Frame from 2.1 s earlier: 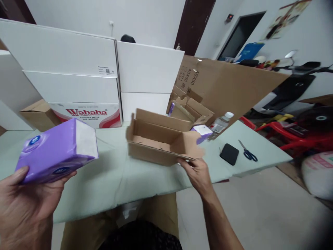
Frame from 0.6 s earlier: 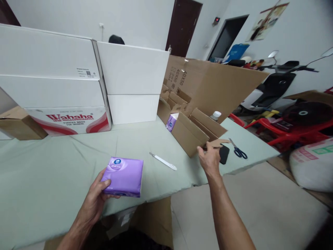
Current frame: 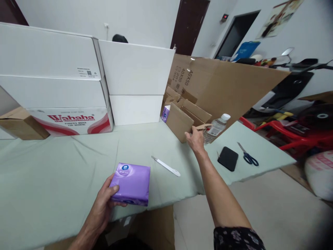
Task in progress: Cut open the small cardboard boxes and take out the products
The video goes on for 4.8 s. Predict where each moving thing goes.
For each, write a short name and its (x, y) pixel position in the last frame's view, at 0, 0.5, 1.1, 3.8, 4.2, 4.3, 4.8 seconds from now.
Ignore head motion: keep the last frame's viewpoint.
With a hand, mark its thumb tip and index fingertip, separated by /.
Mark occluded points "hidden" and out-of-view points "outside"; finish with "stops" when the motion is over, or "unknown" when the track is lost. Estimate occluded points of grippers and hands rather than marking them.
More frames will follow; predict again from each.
small brown cardboard box: (186, 121) (181, 115) (178, 113) stops
purple tissue pack: (131, 184) (135, 180) (172, 181) (183, 133) stops
small brown cardboard box: (23, 124) (23, 124) (23, 124) outside (44, 181) (91, 171) (113, 165)
left hand: (119, 183)/(121, 174) (123, 179)/(124, 169) (169, 185)/(167, 161) outside (21, 214)/outside (64, 204)/(57, 167) (83, 178)/(75, 155)
right hand: (185, 132)/(188, 127) (176, 129)/(187, 117) (182, 191)/(165, 168) (169, 169)/(172, 161) (170, 167)/(172, 161) (170, 167)/(171, 162) (145, 173)/(146, 158)

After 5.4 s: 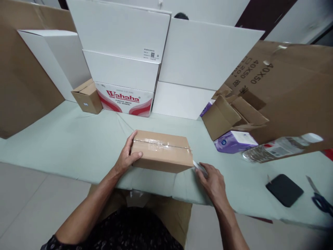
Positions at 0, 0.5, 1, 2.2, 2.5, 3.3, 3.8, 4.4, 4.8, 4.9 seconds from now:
small brown cardboard box: (162, 151) (162, 151) (159, 151) (154, 152) (156, 151) (161, 152) (162, 153) (163, 154) stops
white utility knife: (200, 167) (217, 153) (169, 145) (158, 145) (164, 145) (195, 153) (215, 159) (201, 162) (202, 164) (202, 165)
left hand: (142, 152)/(136, 131) (141, 147)/(138, 128) (139, 149)/(143, 131) (139, 150)/(142, 132) (139, 150)/(142, 133) (138, 150)/(142, 133) (139, 150)/(143, 133) (139, 153)/(136, 142) (141, 156)/(137, 154) (140, 158)/(136, 157)
right hand: (196, 168)/(196, 164) (219, 159)/(214, 158) (177, 149)/(176, 149) (175, 147)/(170, 150) (183, 148)/(177, 151) (206, 153)/(207, 159) (229, 159)/(229, 160) (200, 163)/(198, 158) (192, 171)/(190, 165) (193, 171)/(188, 168)

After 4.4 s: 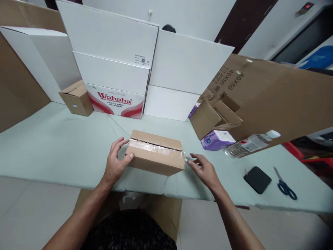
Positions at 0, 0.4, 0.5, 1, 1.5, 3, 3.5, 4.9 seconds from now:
small brown cardboard box: (155, 152) (154, 153) (154, 153) (151, 153) (153, 153) (152, 146) (153, 150) (153, 150)
white utility knife: (189, 159) (191, 161) (191, 161) (193, 164) (196, 167) stops
left hand: (132, 152)/(129, 142) (133, 155)/(129, 153) (133, 157)/(129, 156) (125, 160)/(129, 155) (127, 154)/(131, 149) (120, 146)/(119, 142) (140, 137)/(143, 132) unknown
right hand: (188, 160)/(187, 155) (181, 166)/(179, 160) (182, 166)/(178, 164) (181, 168)/(172, 160) (175, 151)/(171, 147) (180, 145)/(177, 140) (172, 144)/(166, 145) (159, 151)/(157, 145)

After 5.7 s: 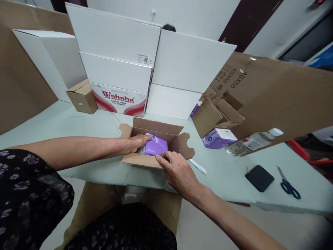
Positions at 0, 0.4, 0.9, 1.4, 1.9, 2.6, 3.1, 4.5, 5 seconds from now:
purple tissue pack: (155, 146) (161, 150) (158, 133) (146, 122) (165, 125) (181, 110) (176, 122) (145, 115) (126, 127)
left hand: (153, 138)/(149, 142) (157, 151)/(153, 140) (150, 122)/(156, 122) (125, 110)/(137, 104) (146, 112)/(152, 115) (163, 101)/(160, 98) (158, 111)/(158, 109) (123, 111)/(129, 98) unknown
right hand: (163, 163)/(156, 158) (163, 166)/(159, 171) (174, 154)/(170, 159) (168, 157)/(166, 150) (164, 145)/(191, 108) (185, 124)/(197, 97) (179, 136)/(190, 106) (191, 158)/(195, 146) (172, 158)/(170, 157)

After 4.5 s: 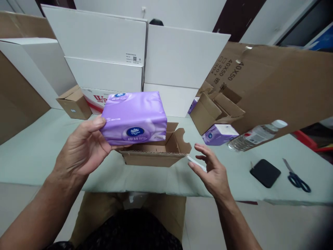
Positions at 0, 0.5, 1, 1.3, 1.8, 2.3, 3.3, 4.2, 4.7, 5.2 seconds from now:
small brown cardboard box: (153, 149) (147, 145) (254, 158) (271, 177) (247, 153) (225, 126) (212, 109) stops
purple tissue pack: (134, 119) (118, 134) (108, 142) (149, 159) (158, 162) (163, 161) (185, 160) (221, 136) (220, 134) (221, 131)
right hand: (190, 159)/(193, 147) (170, 160)/(168, 159) (272, 192)/(269, 193) (287, 207)/(278, 209) (249, 171)/(250, 169) (228, 139)/(227, 137) (201, 160)/(191, 149) (229, 137)/(229, 136) (209, 137)/(235, 129) (209, 135)/(231, 133)

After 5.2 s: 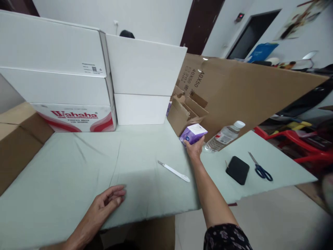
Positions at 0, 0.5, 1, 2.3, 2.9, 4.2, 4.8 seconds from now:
small brown cardboard box: (18, 147) (18, 147) outside (120, 168) (119, 169) (117, 168) (110, 171)
white utility knife: (174, 172) (174, 172) (174, 172) (170, 169) (183, 154) (131, 151) (108, 160)
left hand: (122, 196)/(124, 188) (46, 192)/(48, 185) outside (83, 179)/(86, 163) (96, 178)/(98, 148) (94, 176)/(95, 146) (95, 175)/(100, 148)
right hand: (184, 139)/(203, 134) (180, 140)/(183, 137) (176, 171)/(178, 167) (167, 171)/(165, 166) (184, 161)/(182, 161) (135, 157)/(132, 155) (117, 160)/(120, 163)

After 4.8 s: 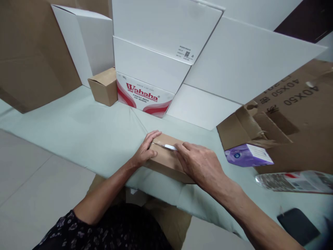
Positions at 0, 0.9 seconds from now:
small brown cardboard box: (169, 157) (177, 161)
white utility knife: (168, 147) (179, 155)
left hand: (155, 154)/(162, 133) (156, 147)/(159, 151)
right hand: (179, 151)/(179, 155) (189, 160)/(184, 165)

